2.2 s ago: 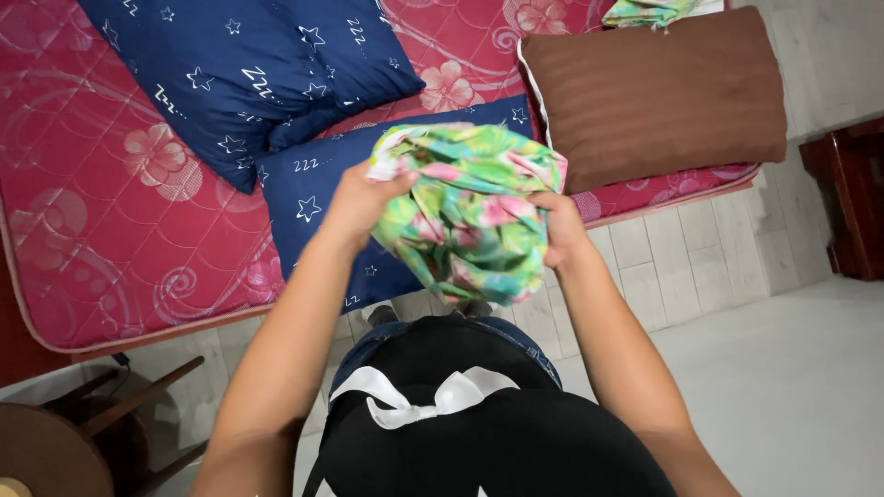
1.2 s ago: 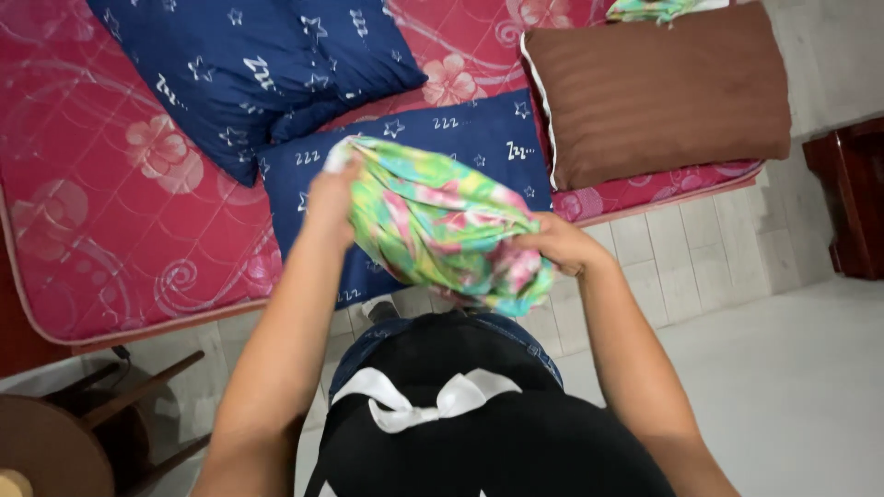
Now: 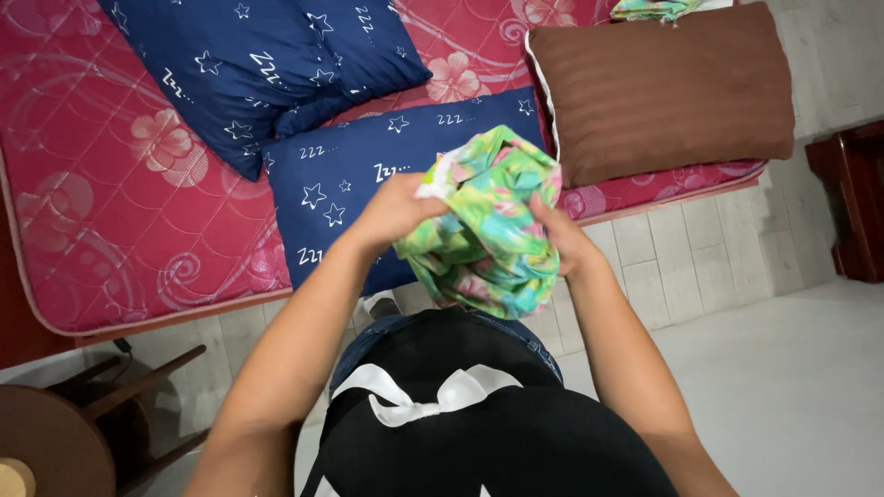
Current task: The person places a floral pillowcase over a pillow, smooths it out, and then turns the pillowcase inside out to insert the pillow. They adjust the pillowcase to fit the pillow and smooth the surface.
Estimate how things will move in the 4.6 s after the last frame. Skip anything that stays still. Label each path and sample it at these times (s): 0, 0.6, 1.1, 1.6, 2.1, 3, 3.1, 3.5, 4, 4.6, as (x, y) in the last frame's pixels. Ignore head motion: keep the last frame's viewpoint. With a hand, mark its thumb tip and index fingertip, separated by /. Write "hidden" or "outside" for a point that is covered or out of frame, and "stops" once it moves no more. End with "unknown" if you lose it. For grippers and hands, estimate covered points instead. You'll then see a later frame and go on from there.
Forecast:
left hand: (451, 205)/(455, 195) (436, 190)/(430, 183) (444, 201)/(430, 187) (473, 211)/(464, 201) (471, 213)/(459, 197) (413, 186)/(435, 187) (424, 192)/(447, 191) (458, 221)/(461, 189) (449, 214)/(451, 196) (444, 210)/(449, 191)
right hand: (537, 198)/(492, 199) (530, 214)/(487, 208) (507, 229)/(491, 200) (508, 206)/(493, 192) (499, 212)/(479, 200) (529, 214)/(523, 196) (506, 219)/(499, 201) (484, 215)/(482, 188) (478, 229)/(479, 198) (476, 235)/(476, 221)

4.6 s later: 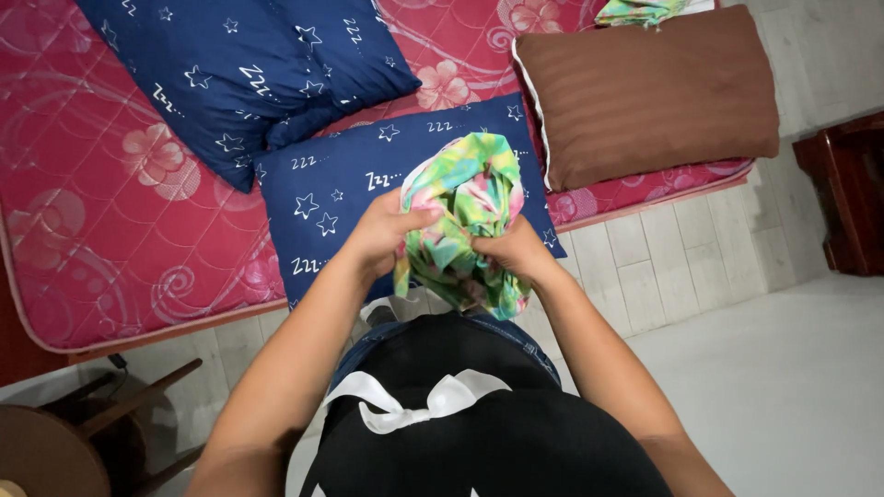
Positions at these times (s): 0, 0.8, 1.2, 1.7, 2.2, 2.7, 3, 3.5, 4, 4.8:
green floral pillowcase: (464, 218) (474, 211) (470, 214) (459, 217) (478, 218) (483, 218) (477, 215) (453, 219) (478, 229) (473, 208)
left hand: (437, 216)/(443, 196) (448, 234)/(454, 217) (444, 209)/(456, 204) (408, 197)/(418, 179) (462, 235)/(458, 191) (467, 244)/(471, 217) (445, 214)/(445, 197) (424, 190)/(416, 171) (459, 226)/(463, 212) (367, 190)/(365, 167)
right hand: (470, 239)/(470, 226) (485, 218)/(484, 199) (479, 223)/(480, 219) (499, 217)/(484, 197) (491, 224)/(474, 194) (505, 210)/(483, 191) (509, 209)/(482, 191) (472, 240)/(457, 216) (492, 214)/(468, 209) (583, 189)/(595, 175)

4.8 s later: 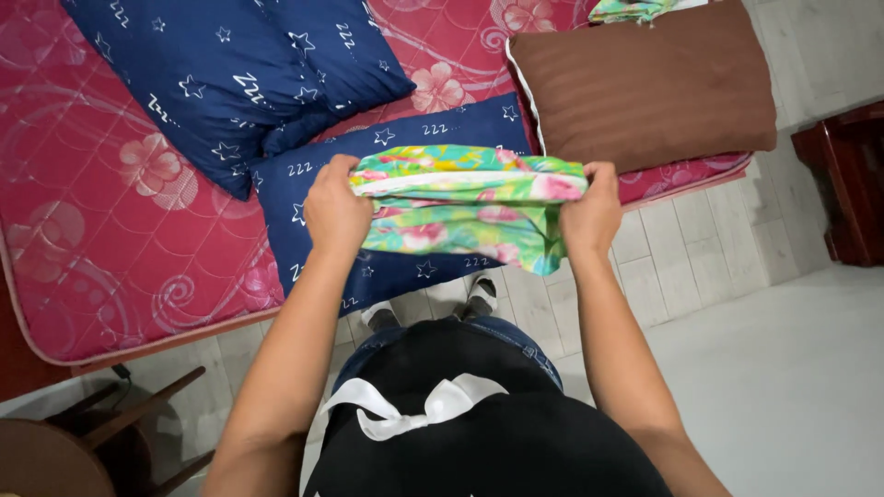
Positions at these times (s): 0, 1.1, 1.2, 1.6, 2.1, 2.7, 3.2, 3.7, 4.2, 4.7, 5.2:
green floral pillowcase: (467, 204) (400, 248) (408, 248) (407, 248) (331, 260) (439, 185) (435, 191) (429, 188) (421, 185) (422, 186) (424, 195)
navy star-print pillow: (398, 200) (398, 200) (398, 200) (398, 200) (306, 252) (272, 247) stops
left hand: (359, 187)/(356, 164) (304, 172)/(293, 173) (316, 165)/(311, 158) (380, 152)/(375, 147) (283, 191)/(276, 183) (390, 104)/(386, 78) (417, 139)/(422, 127) (413, 151)/(420, 150) (413, 138)/(420, 142) (411, 140)/(419, 142) (414, 155)/(412, 151)
right hand: (578, 183)/(589, 169) (499, 287)/(508, 277) (497, 297)/(510, 293) (456, 304)/(451, 308) (387, 258)/(368, 254) (495, 255)/(499, 256) (424, 160)/(451, 123) (427, 155)/(428, 148) (428, 147)/(426, 142) (420, 159)/(419, 155) (423, 164)/(423, 156)

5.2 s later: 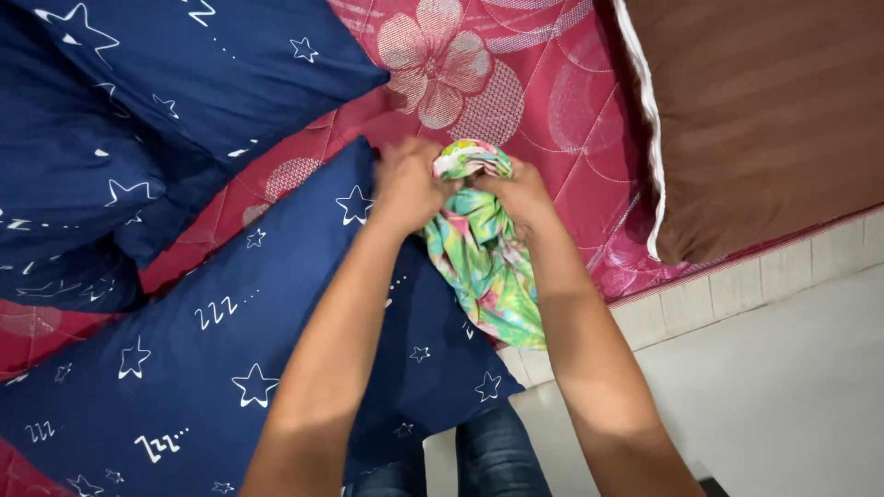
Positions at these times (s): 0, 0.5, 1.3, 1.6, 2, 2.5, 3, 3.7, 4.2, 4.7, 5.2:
green floral pillowcase: (481, 242) (468, 237) (464, 179) (483, 181) (471, 194) (492, 211) (457, 195) (483, 208) (512, 180) (531, 223) (521, 210)
navy star-print pillow: (262, 348) (279, 397) (297, 347) (288, 343) (299, 340) (305, 342) (295, 346) (301, 325) (352, 285) (330, 297) (337, 300)
left hand: (459, 178)/(452, 162) (391, 306)/(363, 292) (470, 231)/(478, 211) (466, 200)/(473, 163) (447, 164)/(437, 149) (468, 172)/(465, 155) (400, 214)/(407, 195) (522, 364)/(524, 351) (545, 290)/(561, 260) (550, 294)/(560, 268) (555, 273)/(560, 256)
right hand: (473, 182)/(470, 163) (474, 180)/(472, 157) (474, 183)/(466, 165) (477, 190)/(464, 168) (467, 212)/(476, 182) (470, 180)/(462, 177) (474, 159)/(483, 178) (549, 286)/(553, 272) (558, 291)/(570, 277) (544, 341)/(563, 323) (569, 252)/(587, 237)

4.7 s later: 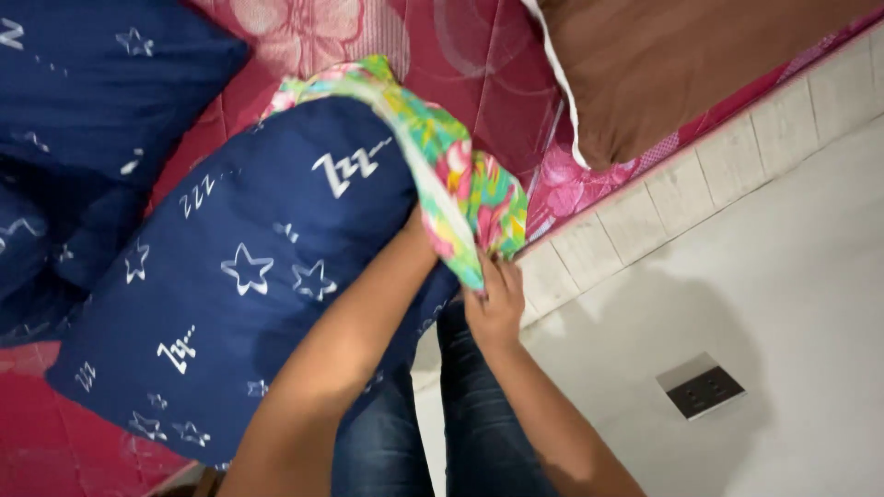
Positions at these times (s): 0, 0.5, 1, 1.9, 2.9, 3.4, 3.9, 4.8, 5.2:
green floral pillowcase: (435, 159) (415, 147) (414, 149) (440, 140) (440, 132) (393, 161) (381, 161) (312, 171) (288, 189)
navy star-print pillow: (262, 283) (264, 285) (268, 285) (275, 273) (270, 274) (258, 288) (246, 307) (360, 387) (323, 400)
left hand: (487, 227)/(490, 197) (483, 203)/(486, 185) (498, 202)/(495, 186) (506, 201)/(499, 172) (446, 169)/(459, 148) (424, 315)/(421, 254) (389, 259)/(374, 231) (267, 283)/(285, 259) (242, 274)/(222, 264)
right hand: (468, 276)/(481, 254) (460, 179)/(481, 157) (434, 215)/(438, 196) (555, 222)/(546, 219) (542, 175)/(529, 174) (541, 201)/(500, 207) (417, 300)/(410, 288) (239, 337)/(255, 308) (268, 347)/(249, 284)

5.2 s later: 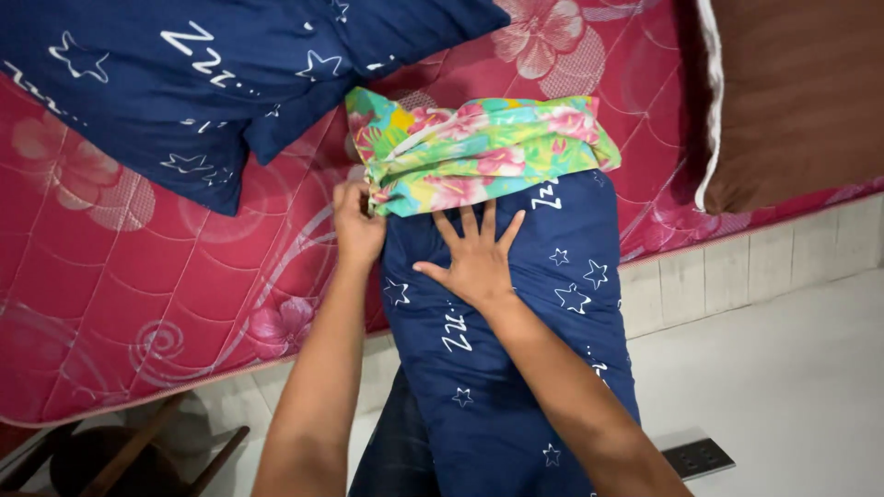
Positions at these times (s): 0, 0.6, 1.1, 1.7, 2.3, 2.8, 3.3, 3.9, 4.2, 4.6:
green floral pillowcase: (477, 149) (463, 191) (465, 195) (467, 173) (452, 190) (473, 186) (461, 187) (478, 194) (478, 187) (585, 153)
navy star-print pillow: (504, 318) (512, 325) (512, 333) (507, 335) (480, 338) (497, 328) (491, 320) (496, 317) (499, 326) (602, 350)
left hand: (388, 203)/(379, 187) (409, 301)/(408, 281) (449, 311)/(426, 289) (524, 191)/(522, 151) (513, 277)/(509, 274) (543, 322)/(541, 286) (553, 156)/(547, 117) (401, 164)/(368, 137) (506, 254)/(483, 197) (578, 265)/(547, 188)
right hand: (416, 269)/(435, 206) (418, 267)/(422, 224) (443, 277)/(429, 259) (508, 277)/(539, 216) (488, 241)/(494, 224) (499, 207)/(527, 153) (521, 157)/(550, 117) (609, 153)/(600, 134) (575, 282)/(575, 277) (658, 353)/(635, 304)

